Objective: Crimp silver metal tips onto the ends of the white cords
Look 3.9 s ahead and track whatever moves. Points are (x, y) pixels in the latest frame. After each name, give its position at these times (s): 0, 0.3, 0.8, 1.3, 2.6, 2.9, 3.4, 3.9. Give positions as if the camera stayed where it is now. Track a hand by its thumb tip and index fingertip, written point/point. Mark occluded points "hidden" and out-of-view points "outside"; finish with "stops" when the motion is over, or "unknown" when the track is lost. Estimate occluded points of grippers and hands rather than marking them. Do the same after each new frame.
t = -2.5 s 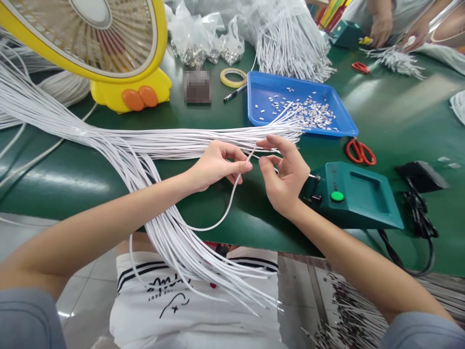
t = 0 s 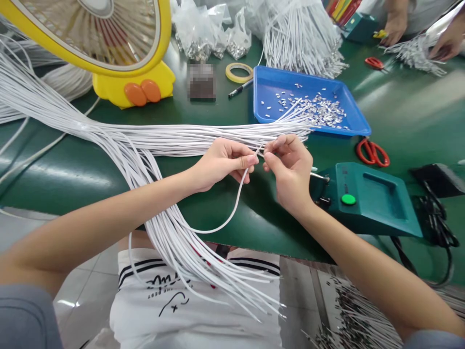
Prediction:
single white cord: (231, 216) (230, 212) (228, 213) (229, 214) (224, 213) (228, 218) (228, 220) (215, 206)
left hand: (271, 161)/(255, 167) (271, 166)/(251, 165) (272, 175)/(249, 167) (270, 168)/(253, 167) (250, 151)/(251, 158) (261, 149)/(253, 155) (260, 158)/(254, 163) (243, 151)/(248, 157)
right hand: (262, 151)/(273, 150) (269, 149)/(274, 146) (261, 152)/(273, 148) (262, 152)/(269, 138) (257, 155)/(256, 142) (264, 149)/(258, 131) (260, 152)/(250, 156) (253, 154)/(258, 161)

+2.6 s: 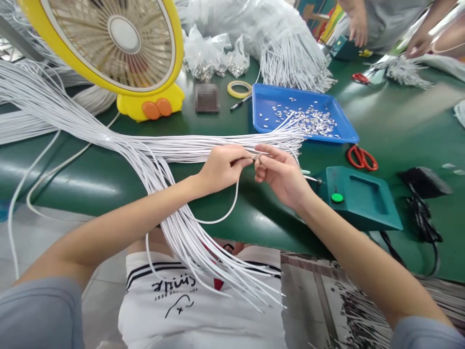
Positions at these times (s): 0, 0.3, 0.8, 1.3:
single white cord: (230, 211) (234, 214) (234, 217) (222, 205)
left hand: (251, 158)/(253, 164) (261, 157)/(254, 161) (260, 163)/(255, 168) (245, 158)/(250, 163)
right hand: (258, 161)/(256, 151) (263, 156)/(258, 142) (260, 159)/(251, 162) (254, 160)/(258, 166)

